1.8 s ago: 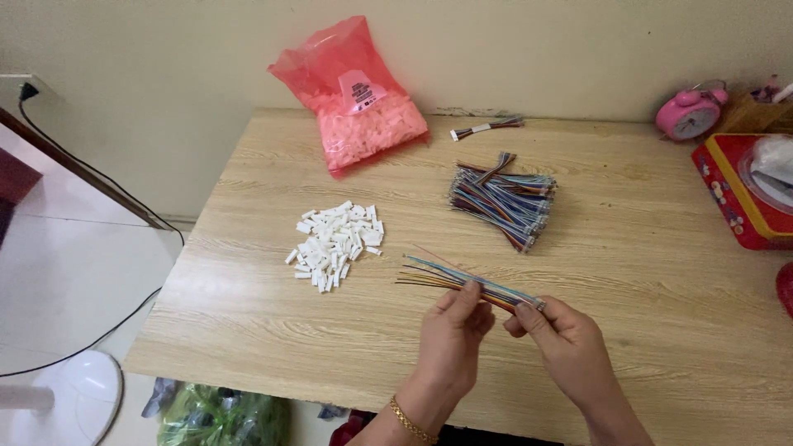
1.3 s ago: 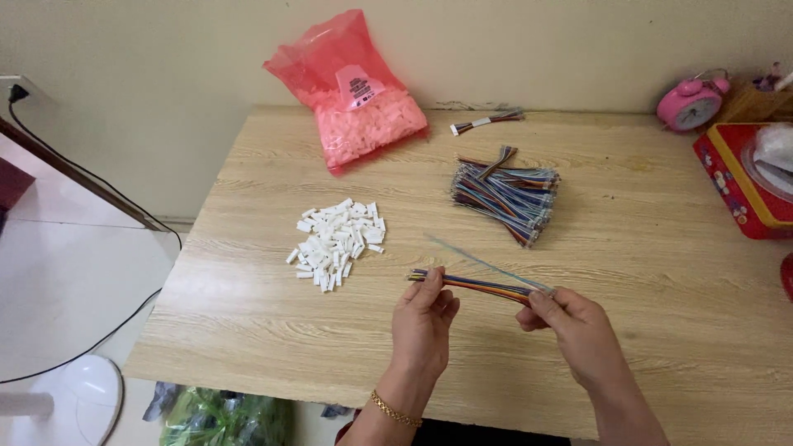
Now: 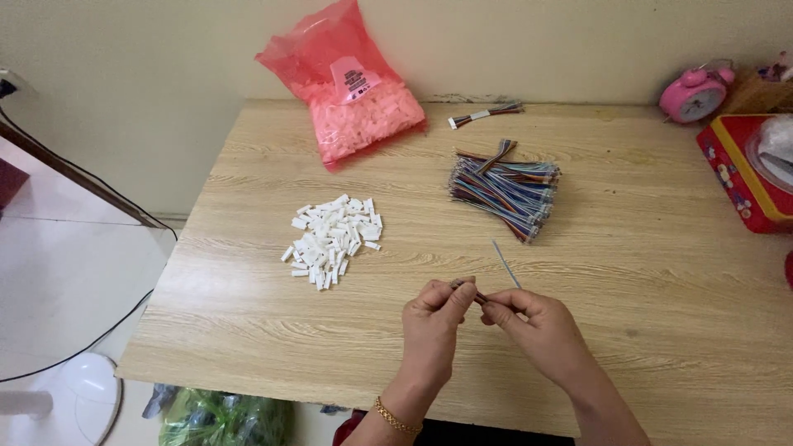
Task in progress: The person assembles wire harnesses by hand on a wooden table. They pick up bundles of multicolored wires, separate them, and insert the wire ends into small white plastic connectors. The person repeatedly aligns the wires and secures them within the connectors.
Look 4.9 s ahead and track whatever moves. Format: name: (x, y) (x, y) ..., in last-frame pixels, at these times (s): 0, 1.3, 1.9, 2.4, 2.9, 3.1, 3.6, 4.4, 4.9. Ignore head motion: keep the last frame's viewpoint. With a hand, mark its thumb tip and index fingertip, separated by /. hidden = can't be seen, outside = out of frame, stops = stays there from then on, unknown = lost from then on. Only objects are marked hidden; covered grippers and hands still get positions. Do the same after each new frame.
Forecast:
multicolored wire bundle: (498, 300) (505, 314) (484, 295) (504, 294) (507, 294) (512, 297) (516, 308) stops
left hand: (470, 290)/(472, 303) (469, 289)/(472, 301) (458, 278)/(465, 289) (474, 291)/(480, 303) stops
right hand: (491, 309)/(483, 303) (510, 284)/(503, 282) (491, 297)/(482, 283) (483, 306)/(474, 303) (488, 303)/(482, 302) (486, 307)/(481, 305) (487, 312)/(484, 309) (494, 311)/(489, 309) (494, 312)/(489, 309)

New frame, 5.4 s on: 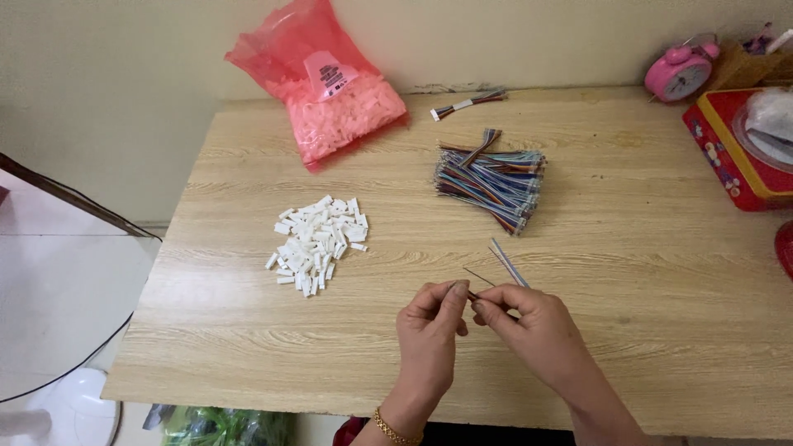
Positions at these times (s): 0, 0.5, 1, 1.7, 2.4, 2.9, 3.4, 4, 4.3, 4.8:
multicolored wire bundle: (511, 300) (513, 302) (512, 304) (512, 298) (469, 272) (478, 276) (477, 276) (473, 277) (443, 287) (443, 284)
left hand: (462, 290)/(470, 288) (459, 288)/(471, 289) (458, 291)/(471, 289) (463, 289)/(471, 289) (396, 259)/(406, 260) (394, 261)/(408, 259) (400, 266)/(409, 265) (414, 272)/(422, 283) (423, 282)/(434, 285) (426, 288)/(436, 289)
right hand: (480, 306)/(476, 302) (483, 306)/(481, 302) (482, 307)/(482, 306) (483, 304)/(483, 308) (539, 289)/(535, 272) (534, 298)/(525, 308) (533, 293)/(524, 304) (478, 275)/(491, 244) (448, 281)/(444, 265) (447, 292)/(443, 296)

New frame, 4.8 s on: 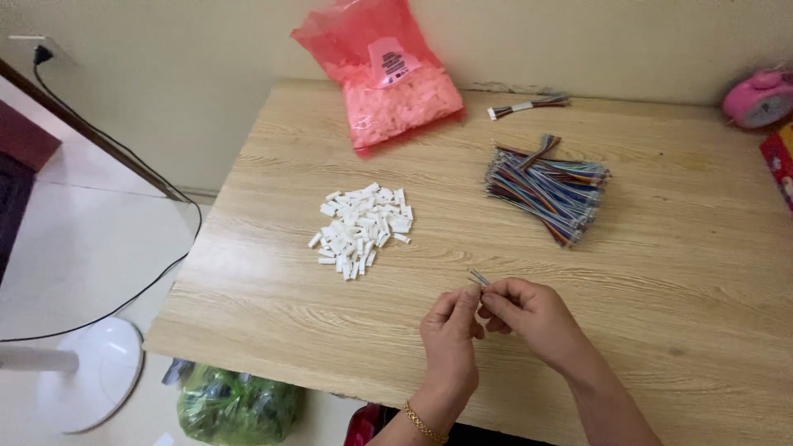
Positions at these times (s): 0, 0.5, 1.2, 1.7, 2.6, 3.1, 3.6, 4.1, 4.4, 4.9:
multicolored wire bundle: (486, 289) (517, 290) (529, 301) (513, 307) (494, 281) (486, 282) (497, 294) (510, 301) (513, 295) (529, 308)
left hand: (469, 290)/(478, 293) (458, 283)/(475, 296) (461, 281)/(467, 288) (446, 273)/(452, 285) (518, 297)/(526, 313) (494, 290)/(495, 307) (429, 270)/(444, 275) (486, 288)/(487, 310) (490, 295)/(494, 312) (492, 299)/(493, 316)
right hand: (488, 297)/(482, 300) (491, 293)/(489, 298) (497, 308)/(499, 307) (544, 291)/(538, 273) (551, 315)/(543, 325) (551, 328)/(546, 340) (562, 326)/(557, 338) (529, 304)/(532, 280) (508, 302)/(505, 285) (504, 318)/(501, 318)

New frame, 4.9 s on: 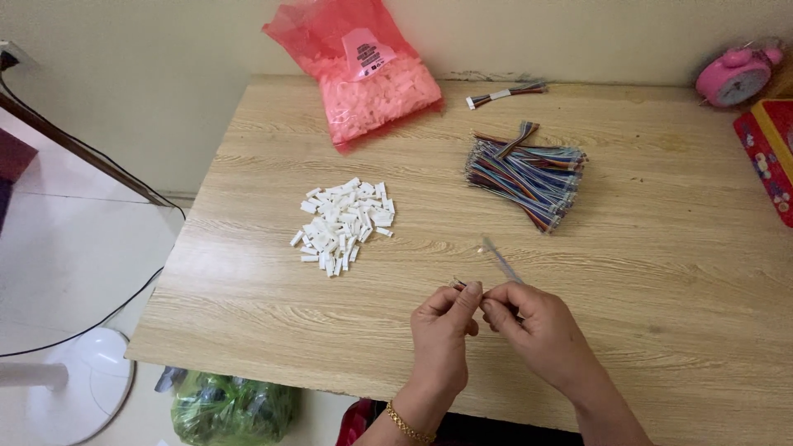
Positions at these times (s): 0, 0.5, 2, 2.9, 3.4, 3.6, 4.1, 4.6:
multicolored wire bundle: (511, 295) (526, 297) (546, 287) (547, 293) (548, 290) (549, 291) stops
left hand: (474, 288)/(476, 305) (478, 291)/(484, 292) (482, 294)/(489, 297) (479, 293)/(486, 300) (482, 295)/(488, 296) (482, 294)/(489, 291) (481, 292)/(489, 297) (484, 294)/(487, 300)
right hand: (487, 306)/(485, 306) (497, 303)/(499, 309) (497, 303)/(497, 305) (501, 305)/(498, 305) (500, 307)/(498, 309) (499, 307)/(497, 308) (501, 308)/(498, 307) (508, 314)/(503, 313)

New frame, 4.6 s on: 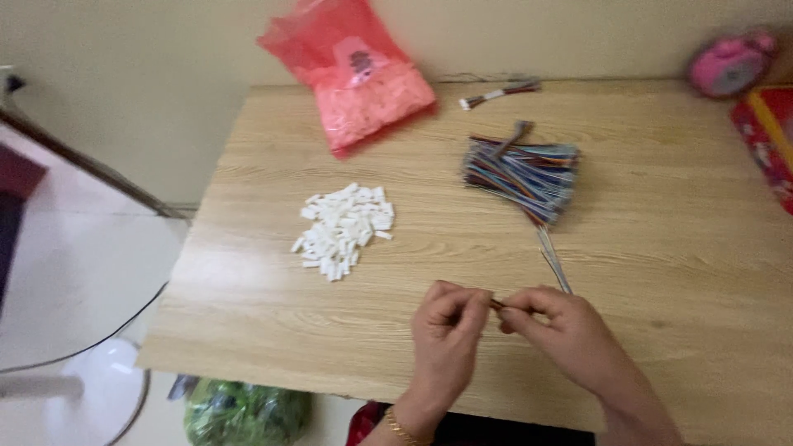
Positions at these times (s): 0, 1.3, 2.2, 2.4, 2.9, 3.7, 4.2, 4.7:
multicolored wire bundle: (553, 290) (500, 266) (511, 295) (522, 302) (548, 311) (556, 320) (558, 319) (567, 321)
small white plastic connector: (383, 234) hidden hidden (434, 293) (467, 324) (473, 331) stops
left hand: (482, 297)/(485, 303) (383, 253)/(387, 232) (416, 279)/(422, 265) (437, 301)/(438, 284) (456, 319)/(474, 303) (461, 324)/(475, 307) stops
right hand: (508, 316)/(503, 316) (472, 280)/(472, 289) (477, 302)/(476, 312) (486, 314)/(485, 323) (499, 333)/(501, 341) (496, 347)/(502, 352) stops

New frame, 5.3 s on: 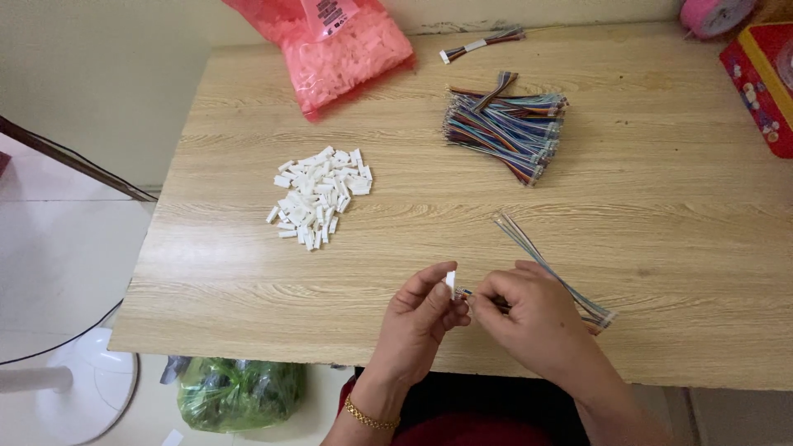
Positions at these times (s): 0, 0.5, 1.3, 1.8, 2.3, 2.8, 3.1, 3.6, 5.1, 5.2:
multicolored wire bundle: (548, 275) (549, 276) (556, 277) (546, 278) (549, 278) (552, 279) (550, 279) (534, 274) (511, 275) (511, 275)
small white plastic connector: (450, 284) (453, 288) (458, 285) (459, 289) (461, 290) (467, 292) (463, 295) (461, 286) (456, 289) (453, 287)
left hand: (442, 286)/(453, 268) (449, 291)/(456, 270) (455, 291)/(462, 272) (457, 293)/(463, 273) (459, 296)/(463, 276) (466, 302)/(470, 280) (460, 300)/(466, 280) (461, 296)/(466, 278) (452, 296)/(458, 278) (450, 294)/(457, 277)
right hand: (474, 299)/(484, 308) (475, 305)/(487, 309) (477, 304)/(489, 309) (481, 303)/(482, 307) (483, 303)/(488, 310) (480, 306)/(490, 311) (477, 308)/(485, 311) (472, 298)/(477, 304) (464, 306)/(470, 311) (462, 303)/(467, 309)

